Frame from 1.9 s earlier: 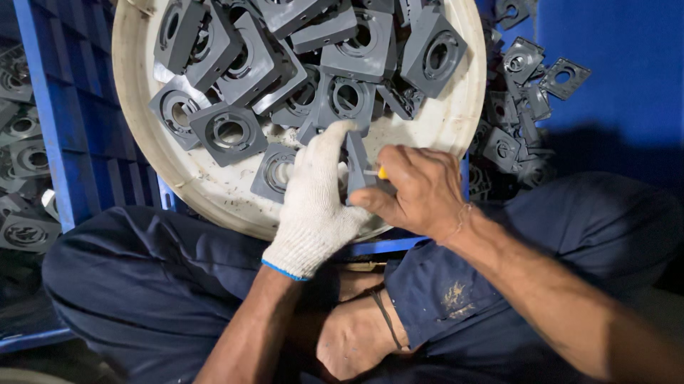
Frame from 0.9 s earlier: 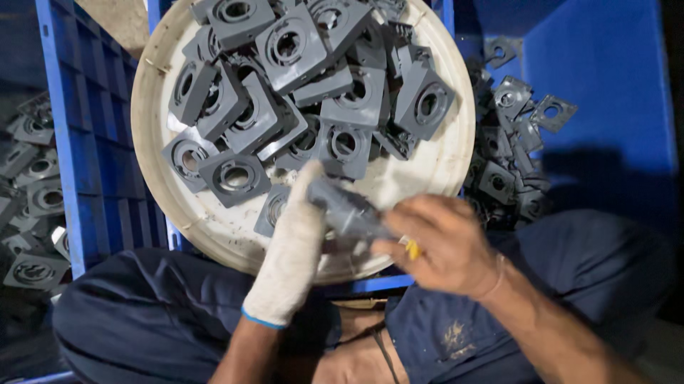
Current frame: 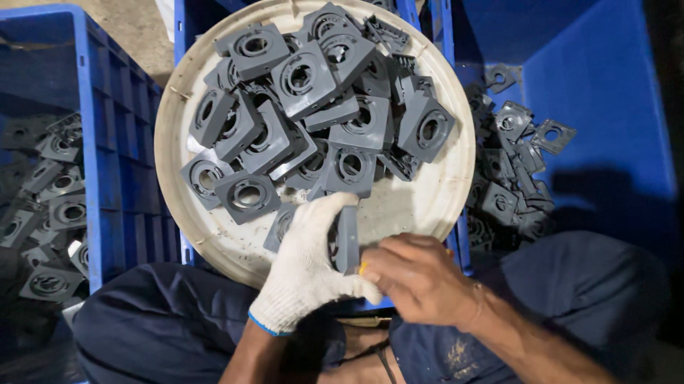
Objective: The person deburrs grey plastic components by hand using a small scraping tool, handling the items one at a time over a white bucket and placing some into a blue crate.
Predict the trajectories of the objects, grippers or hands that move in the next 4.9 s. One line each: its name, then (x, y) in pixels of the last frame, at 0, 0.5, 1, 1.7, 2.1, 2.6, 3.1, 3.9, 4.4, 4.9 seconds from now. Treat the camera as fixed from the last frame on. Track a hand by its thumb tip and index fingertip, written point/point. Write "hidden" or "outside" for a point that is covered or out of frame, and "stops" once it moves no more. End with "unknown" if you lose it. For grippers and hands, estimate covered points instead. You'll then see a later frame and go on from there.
yellow-handled scraping knife: (364, 267) (374, 217) (376, 221) (405, 249) (378, 227) (423, 206) (383, 216) (365, 231) (368, 241) (363, 244)
grey square plastic part: (347, 239) (341, 240) (353, 253) (353, 239) (346, 244) (199, 245) outside stops
grey square plastic part: (284, 227) (284, 227) (284, 227) (284, 227) (284, 227) (284, 227) (307, 226) (354, 238) (345, 224) (345, 229)
left hand: (381, 295)/(351, 197) (375, 307)/(352, 198) (381, 327)/(366, 208) (331, 227)/(331, 191) (329, 221)/(335, 201) (141, 240)/(171, 188) (325, 248)/(290, 180) (364, 261)/(347, 198) (354, 244)/(331, 187) (356, 249)/(336, 196)
right hand: (377, 271)/(364, 255) (380, 224)/(375, 219) (380, 224)/(376, 217) (379, 220)/(371, 230) (364, 279)/(383, 220) (408, 215)/(415, 219) (378, 222)/(377, 210) (334, 279)/(377, 230) (339, 263)/(377, 244) (336, 262)/(375, 242)

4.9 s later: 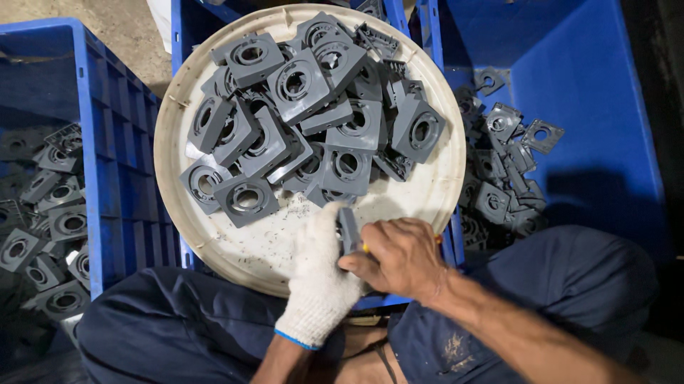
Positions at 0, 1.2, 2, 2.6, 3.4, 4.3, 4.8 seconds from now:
yellow-handled scraping knife: (366, 247) (358, 245) (365, 225) (388, 245) (368, 244) (436, 161) (386, 229)
grey square plastic part: (348, 233) (344, 245) (347, 255) (346, 251) (334, 259) hidden hidden
grey square plastic part: (419, 131) (419, 131) (419, 131) (419, 131) (419, 131) (403, 173) (340, 246)
left hand: (359, 252)/(339, 201) (378, 301)/(347, 209) (375, 321)/(357, 210) (372, 309)/(333, 201) (317, 234)/(327, 222) (358, 252)/(314, 195) (374, 286)/(341, 205)
right hand: (340, 265)/(378, 246) (371, 252)/(361, 241) (372, 228)/(367, 221) (361, 253)/(359, 259) (355, 297)/(378, 237) (415, 176)/(428, 155) (381, 239)/(376, 213)

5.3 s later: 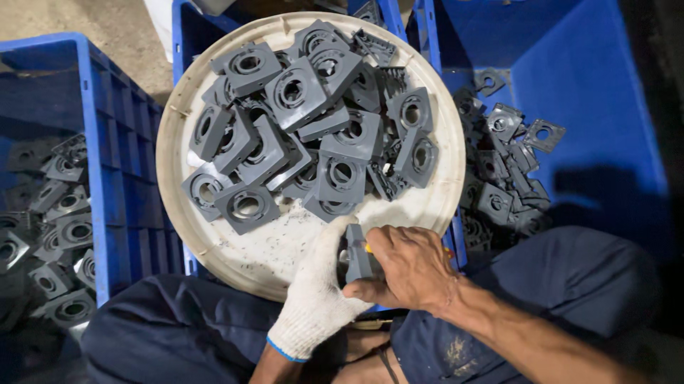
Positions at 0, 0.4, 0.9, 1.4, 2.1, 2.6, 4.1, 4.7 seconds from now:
yellow-handled scraping knife: (370, 247) (369, 240) (366, 244) (373, 253) (386, 225) (365, 266) hidden (381, 255)
grey square plastic part: (358, 254) (352, 251) (354, 250) (346, 240) (339, 255) (345, 255) (342, 251) (350, 263)
left hand: (379, 285)/(352, 216) (365, 289)/(342, 216) (366, 288)/(345, 220) (367, 268)/(333, 205) (374, 302)/(343, 208) (377, 313)/(347, 218) (317, 244)/(320, 212) (335, 246)/(339, 222)
right hand: (346, 292)/(380, 249) (346, 284)/(378, 240) (343, 282)/(378, 248) (350, 270)/(376, 259) (392, 229)/(380, 214) (382, 273)/(361, 258) (375, 242)/(373, 231) (368, 302)/(394, 253)

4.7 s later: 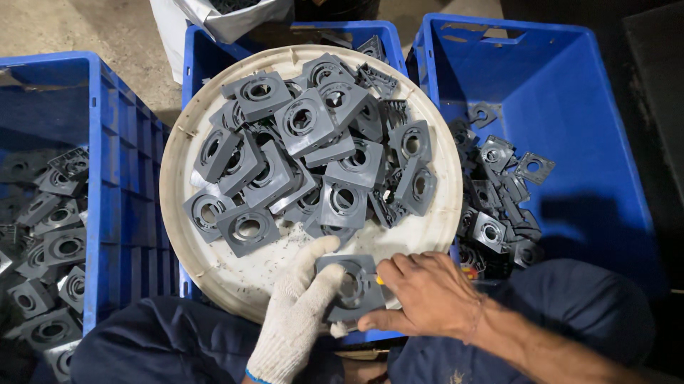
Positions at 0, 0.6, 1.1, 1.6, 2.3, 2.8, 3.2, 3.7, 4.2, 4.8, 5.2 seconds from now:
yellow-handled scraping knife: (381, 279) (353, 233) (395, 343) (383, 268) (352, 264) (361, 263) (365, 302) (386, 245) (365, 266) (366, 268) (380, 274)
grey square plastic part: (349, 287) (214, 304) (50, 326) stops
grey square plastic part: (343, 202) (341, 204) (350, 334) (349, 283) (334, 271) (341, 280) (342, 270) (341, 263) (354, 273) (354, 275) (349, 262)
left hand: (337, 270)/(341, 246) (268, 245)/(267, 217) (345, 287)/(335, 216) (385, 336)/(357, 245) (364, 328)/(337, 234) (375, 346)/(354, 240) (336, 256)/(337, 231) (376, 296)/(340, 226) (368, 307)/(347, 237) (374, 309)/(348, 239) (375, 301)/(336, 223)
right hand: (367, 326)/(393, 278) (345, 244)/(349, 207) (400, 363)/(370, 319) (390, 273)/(381, 259) (359, 268)/(356, 263) (368, 266)/(365, 261) (354, 334)/(358, 286) (382, 259)/(379, 235) (341, 313)/(377, 266) (339, 313)/(374, 265) (353, 289)/(379, 282)

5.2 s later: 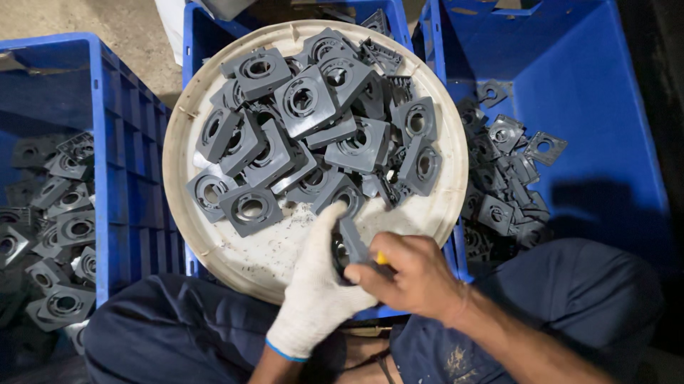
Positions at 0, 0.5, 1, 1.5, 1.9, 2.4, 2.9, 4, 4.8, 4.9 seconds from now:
yellow-handled scraping knife: (382, 258) (396, 216) (380, 244) (423, 154) (402, 194) (390, 233) (377, 248) (377, 263) (381, 222) (372, 224)
grey square plastic part: (351, 245) (349, 244) (349, 246) (31, 247) (64, 310) stops
grey square plastic part: (358, 143) (358, 143) (358, 143) (358, 143) (354, 201) (346, 250) (366, 252) (359, 247) (337, 248) (345, 252)
left hand: (377, 284)/(337, 206) (323, 231)/(340, 215) (326, 235)/(341, 220) (102, 248)/(182, 189) (366, 263)/(305, 197) (378, 291)/(349, 208) (381, 283)/(359, 221) (375, 275)/(349, 213) (375, 288)/(342, 204) (382, 301)/(349, 210)
right hand: (355, 273)/(381, 266) (377, 234)/(394, 212) (359, 285)/(394, 243) (391, 151)/(406, 132) (364, 212)/(383, 210) (375, 264)/(382, 222) (351, 289)/(386, 248) (354, 274)/(388, 264) (391, 231)/(384, 216) (380, 229)/(374, 221)

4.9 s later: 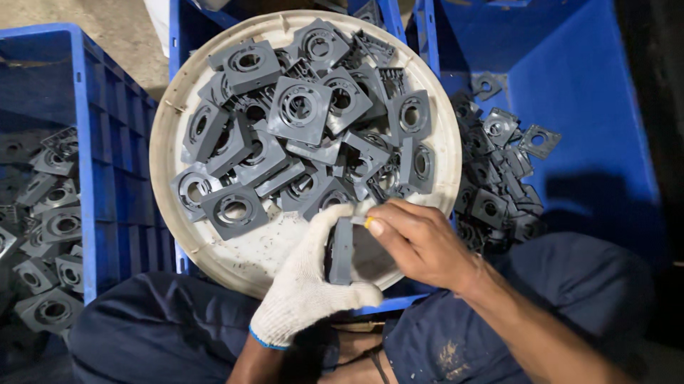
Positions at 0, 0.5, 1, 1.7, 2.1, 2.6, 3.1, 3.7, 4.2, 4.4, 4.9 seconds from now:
yellow-handled scraping knife: (369, 223) (367, 227) (369, 224) (399, 256) (389, 225) (381, 262) (356, 198) (401, 221) (375, 241) (374, 253) (373, 237)
grey square plastic part: (341, 252) (350, 253) (349, 257) (353, 242) (345, 247) (343, 253) (223, 253) (42, 253) stops
grey square plastic part: (330, 199) (330, 199) (330, 199) (330, 199) (330, 199) (330, 199) (330, 207) (338, 240) (362, 247) (355, 238) (360, 244)
left hand: (378, 301)/(346, 208) (380, 307)/(351, 210) (382, 319)/(360, 211) (369, 266)/(331, 194) (331, 226)/(336, 209) (335, 234)/(339, 215) (286, 222)/(269, 192) (378, 274)/(344, 205) (375, 275)/(357, 212) (377, 264)/(345, 203) (381, 277)/(353, 213)
right hand: (376, 228)/(371, 220) (376, 233)/(370, 225) (374, 227)/(370, 222) (375, 242)/(370, 253) (382, 238)/(388, 219) (362, 287)/(394, 256) (350, 209)/(355, 175) (383, 230)/(385, 196) (352, 283)/(385, 240) (351, 266)/(388, 255) (348, 275)/(380, 234)

